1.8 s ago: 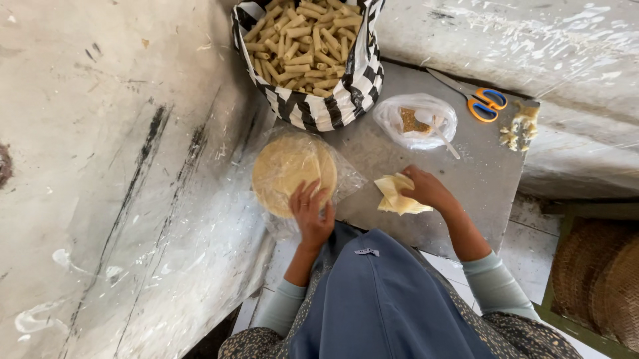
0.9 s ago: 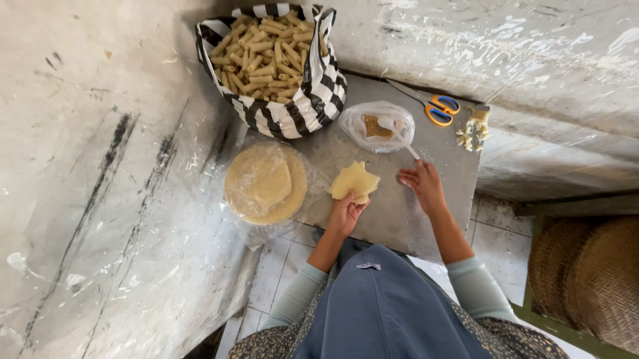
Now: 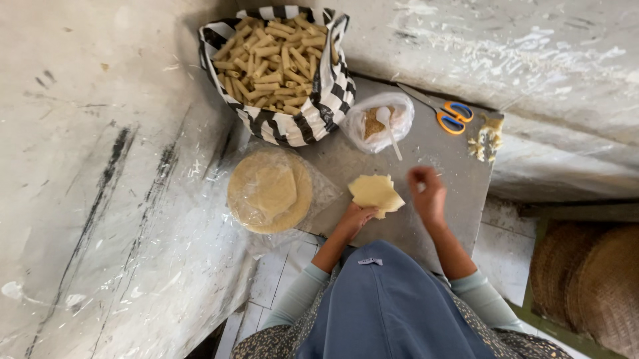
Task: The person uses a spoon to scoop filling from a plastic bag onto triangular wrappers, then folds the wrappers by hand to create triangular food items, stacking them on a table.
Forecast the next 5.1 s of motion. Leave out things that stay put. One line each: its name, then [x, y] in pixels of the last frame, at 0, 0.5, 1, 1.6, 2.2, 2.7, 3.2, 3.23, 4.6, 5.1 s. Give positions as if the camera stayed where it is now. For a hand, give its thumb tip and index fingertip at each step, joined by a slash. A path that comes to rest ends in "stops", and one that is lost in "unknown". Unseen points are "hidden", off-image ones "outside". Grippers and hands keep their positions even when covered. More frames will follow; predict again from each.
thin triangular wrapper: hidden hidden [385, 196] [396, 193] [426, 173] [421, 176] hidden hidden hidden hidden
thin triangular wrapper: hidden hidden hidden hidden hidden hidden hidden hidden [434, 179] [419, 183]
left hand: [376, 208]/[378, 200] [375, 217]/[379, 203] [375, 215]/[380, 205] [369, 203]/[377, 201] [366, 204]/[375, 198] [368, 203]/[376, 200] [365, 206]/[373, 203] [364, 206]/[372, 203] [362, 212]/[368, 201] [363, 211]/[368, 203]
right hand: [410, 176]/[414, 171] [381, 205]/[381, 199] [395, 200]/[391, 196] [408, 203]/[404, 194] [425, 185]/[417, 172] [380, 218]/[381, 202] [426, 195]/[414, 176] [426, 196]/[414, 177] [435, 184]/[434, 173] [418, 201]/[409, 184]

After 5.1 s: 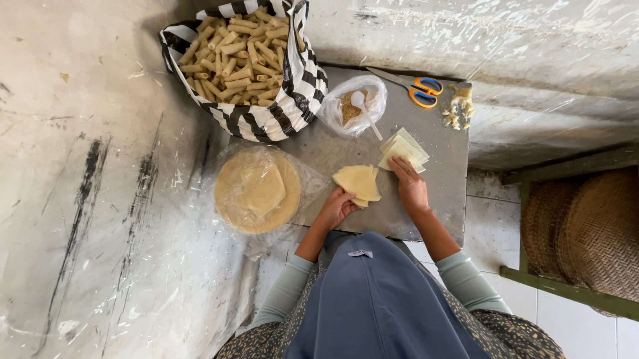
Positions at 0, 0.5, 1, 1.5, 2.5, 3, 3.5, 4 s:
stack of triangular wrappers: [357, 183] [354, 174] [358, 182] [356, 185] [351, 184] [352, 191] [352, 191] [336, 192]
thin triangular wrapper: hidden hidden [390, 173] [399, 162] [399, 163] [399, 163] [399, 163] hidden
thin triangular wrapper: hidden hidden hidden hidden [358, 182] [363, 186] [379, 184] [395, 168]
left hand: [352, 193]/[357, 184] [354, 192]/[357, 184] [354, 195]/[357, 183] [351, 195]/[356, 185] [347, 190]/[355, 190] [347, 192]/[356, 191] [343, 194]/[351, 191] [323, 196]/[333, 195]
right hand: [403, 173]/[392, 158] [355, 192]/[356, 185] [405, 166]/[397, 163] [404, 178]/[392, 167] [364, 187]/[363, 185] [372, 184]/[367, 187] [390, 173]/[381, 176] [404, 183]/[391, 170]

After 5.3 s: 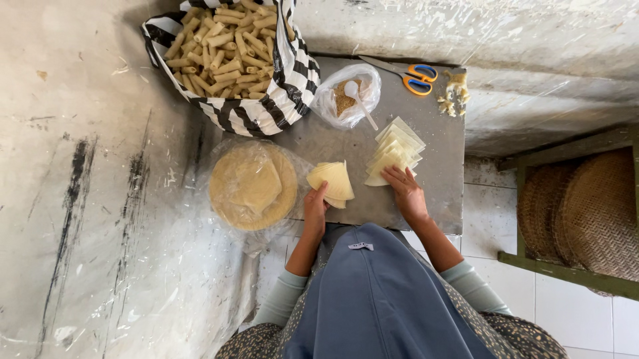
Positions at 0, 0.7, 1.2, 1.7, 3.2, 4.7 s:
stack of triangular wrappers: [332, 182] [347, 175] [348, 183] [337, 182] [355, 192] [341, 184]
thin triangular wrapper: hidden hidden [356, 177] [386, 175] hidden hidden
thin triangular wrapper: hidden hidden hidden hidden [361, 186] [385, 189]
left hand: [324, 183]/[331, 185] [324, 178]/[346, 174] [345, 186]/[352, 186] [328, 182]/[337, 184] [346, 189]/[356, 189] [330, 188]/[340, 188]
right hand: [397, 182]/[384, 170] [354, 191]/[354, 179] [370, 175]/[363, 173] [403, 183]/[391, 170] [368, 190]/[364, 186] [372, 194]/[376, 176]

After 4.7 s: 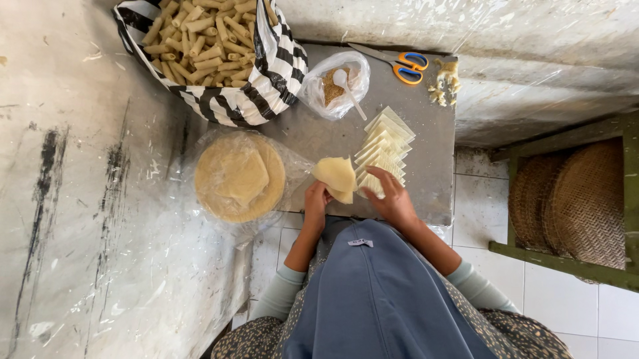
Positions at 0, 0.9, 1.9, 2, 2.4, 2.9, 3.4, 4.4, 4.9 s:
stack of triangular wrappers: [335, 177] [329, 151] stops
left hand: [324, 181]/[334, 181] [322, 151]/[326, 146] [374, 197]/[370, 172] [374, 197]/[370, 172] [374, 196]/[370, 173] [374, 190]/[369, 167] [380, 187]/[364, 157] stops
right hand: [366, 187]/[370, 168] [391, 200]/[378, 183] [470, 101]/[457, 72] [468, 99]/[454, 72] [467, 92]/[450, 79] [444, 120]/[438, 110] [398, 180]/[385, 169] [413, 175]/[378, 177] [414, 152]/[380, 146]

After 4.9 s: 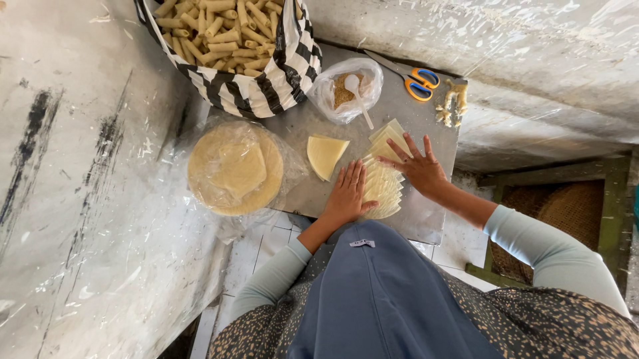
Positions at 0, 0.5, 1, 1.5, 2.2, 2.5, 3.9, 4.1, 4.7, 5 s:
left hand: [378, 202]/[361, 166] [384, 166]/[374, 136] [384, 165]/[373, 134] [385, 165]/[374, 134] [386, 166]/[374, 136] [385, 166]/[373, 136] [385, 167]/[375, 137] [385, 168]/[374, 137] [265, 266]/[272, 269] [273, 270]/[279, 276]
right hand: [410, 169]/[379, 158] [417, 144]/[383, 136] [421, 123]/[386, 116] [426, 138]/[398, 120] [462, 115]/[448, 99] [468, 121]/[450, 105] [421, 145]/[398, 120] [425, 149]/[404, 124] [395, 143]/[398, 121] [363, 113]/[358, 86]

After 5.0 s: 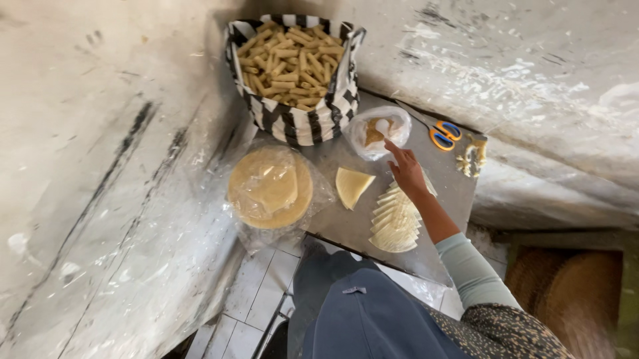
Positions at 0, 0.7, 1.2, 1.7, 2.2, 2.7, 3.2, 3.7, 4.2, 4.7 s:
stack of triangular wrappers: [352, 185] [352, 185] [352, 185] [352, 185] [352, 185] [352, 185] [346, 196] [277, 187] stops
white plastic spoon: [386, 137] [381, 124] [390, 113] [384, 136] [394, 158] [428, 248] [436, 278] [428, 272] [428, 266] [426, 259]
left hand: [280, 300]/[285, 308] [264, 289]/[268, 297] [260, 260]/[262, 268] [249, 258]/[250, 267] [252, 282]/[245, 285] [364, 217]/[359, 202] [337, 193]/[334, 184] [346, 228]/[338, 226] [376, 257]/[370, 250] [378, 253]/[371, 244]
right hand: [389, 164]/[388, 141] [397, 130]/[395, 125] [405, 129]/[399, 128] [403, 147]/[394, 147] [424, 172]/[414, 169] [449, 256]/[438, 251] [449, 271]/[437, 267] [440, 261]/[427, 257] [436, 259]/[429, 256] [439, 257]/[433, 255]

